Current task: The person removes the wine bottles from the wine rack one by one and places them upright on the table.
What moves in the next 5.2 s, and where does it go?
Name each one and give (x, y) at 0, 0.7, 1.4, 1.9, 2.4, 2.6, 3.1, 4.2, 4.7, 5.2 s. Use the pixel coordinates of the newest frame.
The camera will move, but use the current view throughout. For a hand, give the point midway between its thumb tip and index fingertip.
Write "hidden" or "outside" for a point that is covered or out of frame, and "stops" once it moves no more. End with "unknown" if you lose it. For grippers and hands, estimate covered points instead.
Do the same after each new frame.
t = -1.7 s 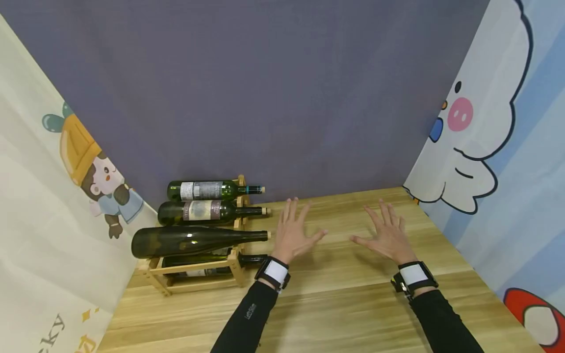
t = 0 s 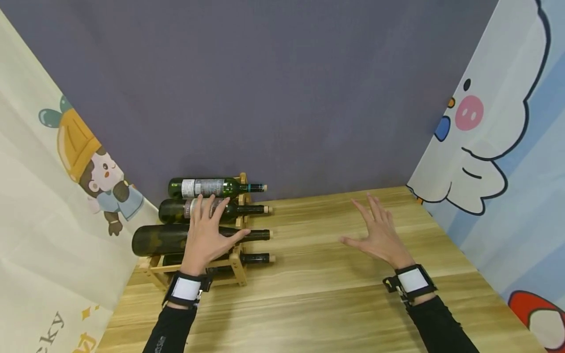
tall tapered dark wine bottle: (195, 238) (195, 238) (197, 238) (196, 236) (200, 229) (204, 228) (213, 231) (276, 251) (289, 258) (296, 259)
left hand: (237, 217) (213, 236) (213, 240) (215, 235) (212, 227) (214, 228) (227, 234) (293, 251) (306, 255) (313, 255)
right hand: (351, 222) (336, 228) (320, 239) (320, 240) (318, 238) (315, 237) (311, 233) (297, 212) (279, 231) (292, 232)

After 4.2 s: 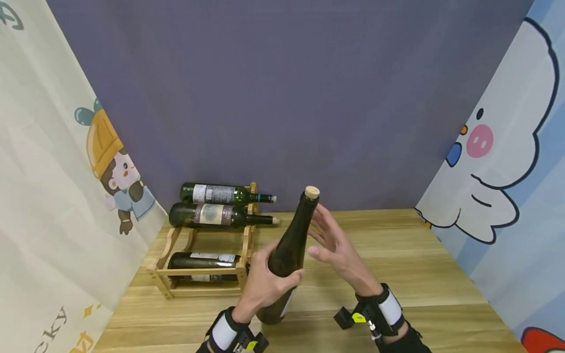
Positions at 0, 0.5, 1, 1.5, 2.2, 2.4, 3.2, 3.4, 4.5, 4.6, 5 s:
tall tapered dark wine bottle: (287, 260) (300, 268) (307, 270) (315, 263) (354, 238) (363, 230) (384, 213) (384, 211) (390, 207) stops
left hand: (303, 262) (316, 267) (323, 267) (323, 270) (267, 253) (253, 252) (240, 276) stops
right hand: (311, 222) (292, 240) (305, 242) (315, 239) (355, 212) (364, 205) (386, 184) (387, 181) (396, 176) stops

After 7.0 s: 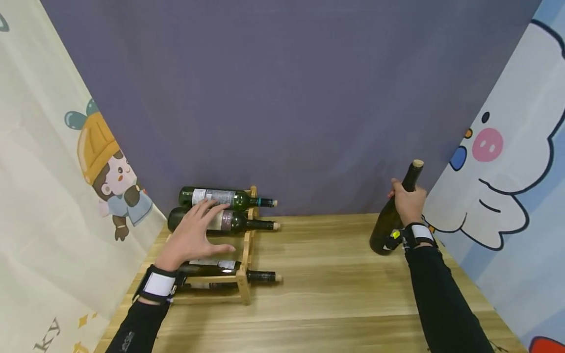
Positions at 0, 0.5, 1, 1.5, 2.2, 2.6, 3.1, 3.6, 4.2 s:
tall tapered dark wine bottle: (395, 212) (395, 211) (395, 212) (395, 212) (394, 212) (394, 211) (401, 229) stops
left hand: (231, 229) (235, 225) (234, 226) (232, 225) (235, 219) (236, 214) (231, 224) (234, 226) (245, 226)
right hand: (398, 184) (398, 184) (398, 185) (398, 185) (397, 184) (397, 184) (407, 200) stops

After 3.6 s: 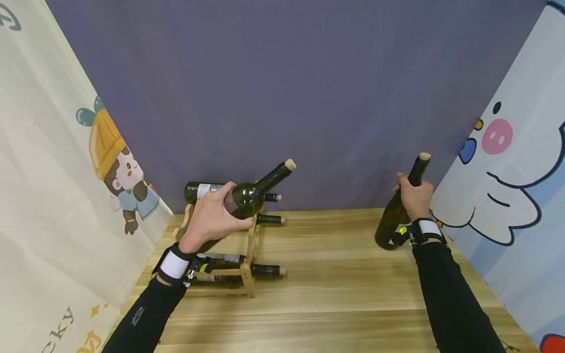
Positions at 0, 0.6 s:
left hand: (248, 208) (260, 206)

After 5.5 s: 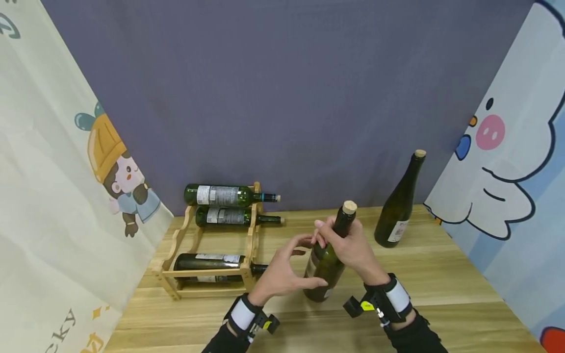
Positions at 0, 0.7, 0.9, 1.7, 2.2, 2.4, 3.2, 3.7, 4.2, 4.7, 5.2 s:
green wine bottle with purple and cream label: (328, 256) (353, 244) (360, 240) (391, 228) (402, 228) (405, 229) (411, 235) stops
left hand: (323, 259) (279, 254) (265, 256) (250, 272) (247, 274) (247, 274) (246, 272) (250, 271) (254, 251) (245, 227) (240, 207)
right hand: (324, 235) (353, 220) (361, 215) (394, 199) (404, 199) (408, 199) (414, 205) stops

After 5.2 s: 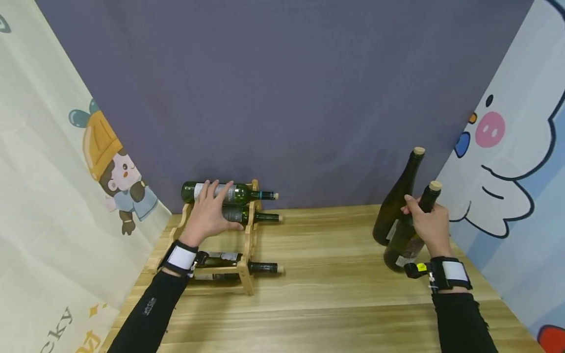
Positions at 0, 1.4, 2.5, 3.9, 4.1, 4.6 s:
green wine bottle with blue neck band: (228, 193) (227, 194) (228, 192) (238, 184) (237, 181) (241, 176)
left hand: (238, 206) (238, 196) (240, 194) (249, 183) (247, 180) (252, 174)
right hand: (413, 205) (414, 205) (414, 204) (413, 202) (413, 201) (427, 186)

